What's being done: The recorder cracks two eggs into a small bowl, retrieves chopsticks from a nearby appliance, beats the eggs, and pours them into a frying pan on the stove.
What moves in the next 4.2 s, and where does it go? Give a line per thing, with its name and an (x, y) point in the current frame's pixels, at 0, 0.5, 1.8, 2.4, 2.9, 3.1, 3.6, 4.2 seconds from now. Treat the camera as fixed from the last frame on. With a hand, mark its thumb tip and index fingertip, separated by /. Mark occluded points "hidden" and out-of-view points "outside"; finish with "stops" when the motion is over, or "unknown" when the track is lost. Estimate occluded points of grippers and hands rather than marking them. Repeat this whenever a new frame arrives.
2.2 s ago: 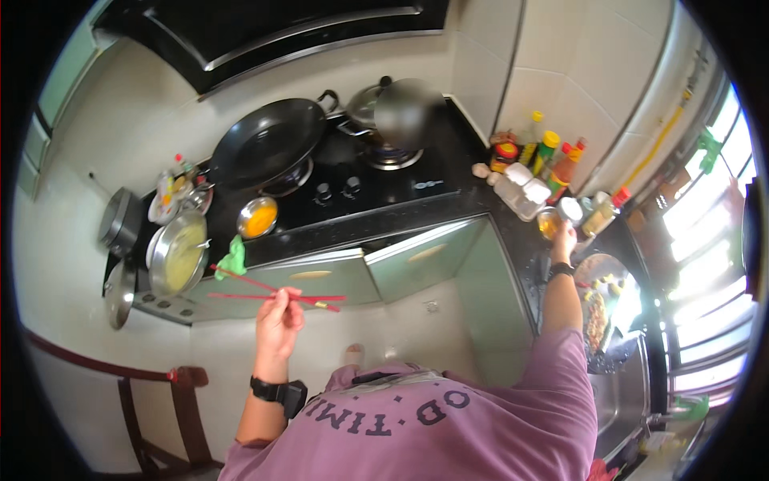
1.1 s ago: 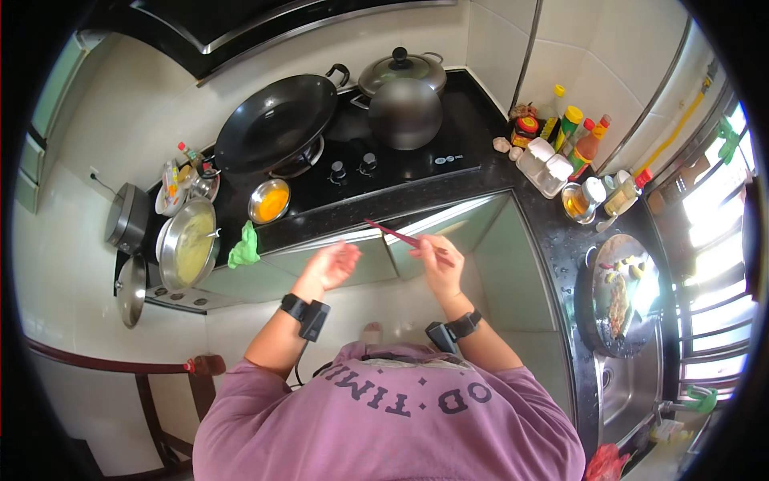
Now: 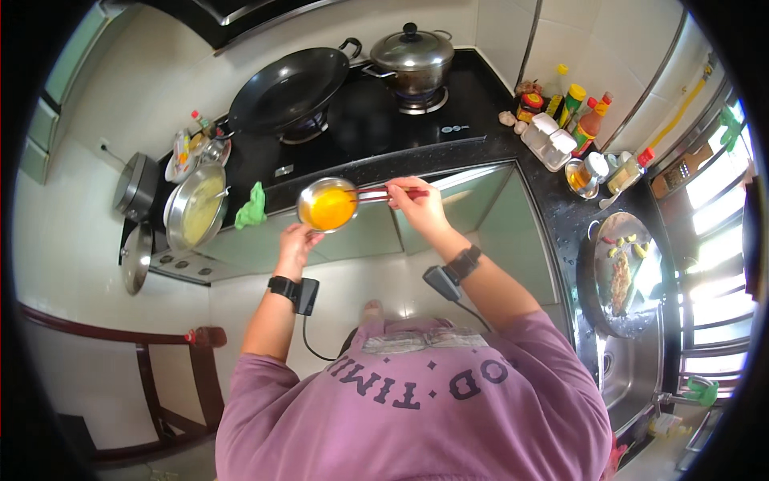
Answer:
red chopsticks: (379, 194) (391, 240) (326, 269) (335, 235) (349, 191) (344, 179) (283, 108) (280, 93)
small steel egg bowl: (328, 204) (332, 261) (268, 302) (304, 256) (318, 212) (303, 191) (252, 114) (256, 94)
left hand: (309, 223)/(308, 224) (323, 265)/(321, 267) (271, 298)/(271, 303) (292, 264)/(291, 267) (298, 229)/(297, 233) (283, 213)/(284, 214) (238, 126)/(239, 125) (249, 102)/(252, 103)
right hand: (394, 190)/(392, 186) (399, 233)/(395, 232) (325, 251)/(325, 256) (348, 211)/(347, 217) (358, 175)/(354, 178) (357, 159)/(351, 163) (292, 104)/(288, 101) (289, 89)/(289, 88)

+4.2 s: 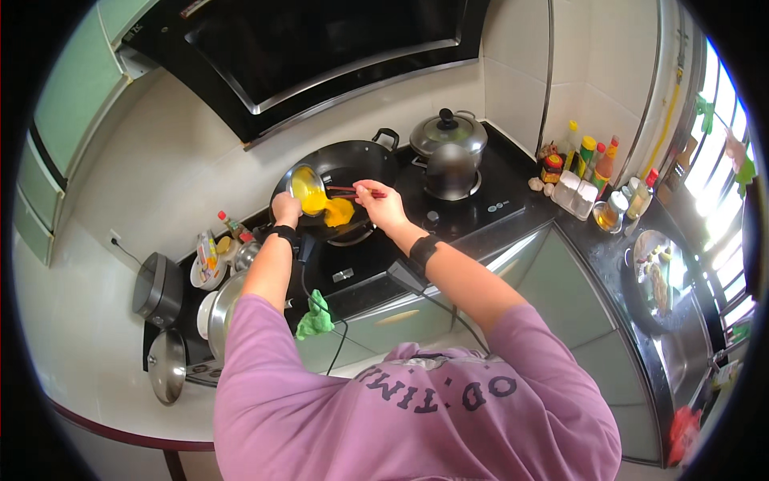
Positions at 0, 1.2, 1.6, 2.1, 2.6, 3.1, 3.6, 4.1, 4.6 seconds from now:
red chopsticks: (350, 191) (369, 209) (380, 205) (381, 208) (384, 210) (389, 209) (389, 205) (388, 204) (384, 209)
small steel egg bowl: (305, 190) (324, 200) (324, 193) (320, 184) (313, 189) (313, 193) (300, 192) (307, 186) (329, 188)
left hand: (295, 198)/(298, 199) (311, 214)/(310, 216) (310, 211)/(310, 213) (312, 206)/(310, 209) (304, 207)/(300, 212) (305, 206)/(303, 206) (295, 205)/(296, 205) (299, 204)/(297, 204) (311, 207)/(309, 205)
right hand: (361, 187)/(357, 185) (379, 211)/(378, 208) (388, 208)/(384, 204) (391, 210)/(386, 203) (395, 213)/(389, 207) (398, 212)/(392, 208) (402, 209)/(396, 204) (400, 208)/(393, 203) (395, 214)/(388, 209)

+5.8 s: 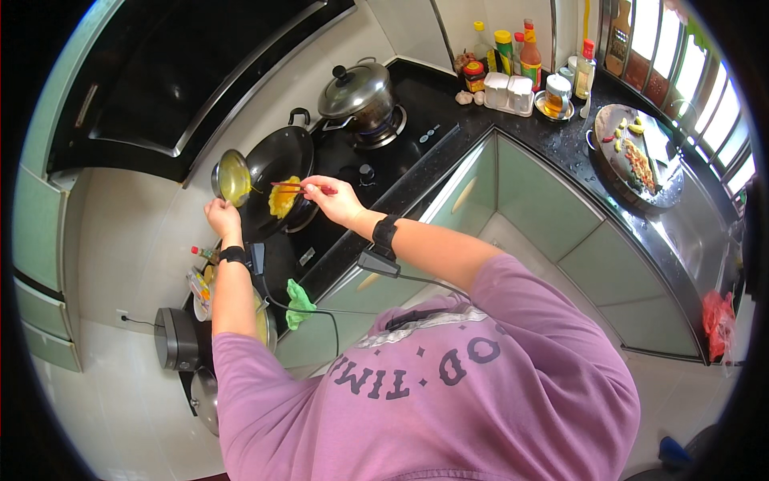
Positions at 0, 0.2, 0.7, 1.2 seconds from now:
small steel egg bowl: (232, 179) (245, 186) (253, 193) (231, 192)
left hand: (230, 200)/(229, 200) (241, 203)/(238, 204) (249, 212)/(248, 213) (239, 215)/(241, 222)
right hand: (311, 186)/(306, 181) (313, 185)/(309, 180) (297, 191)/(295, 186) (298, 214)/(296, 213)

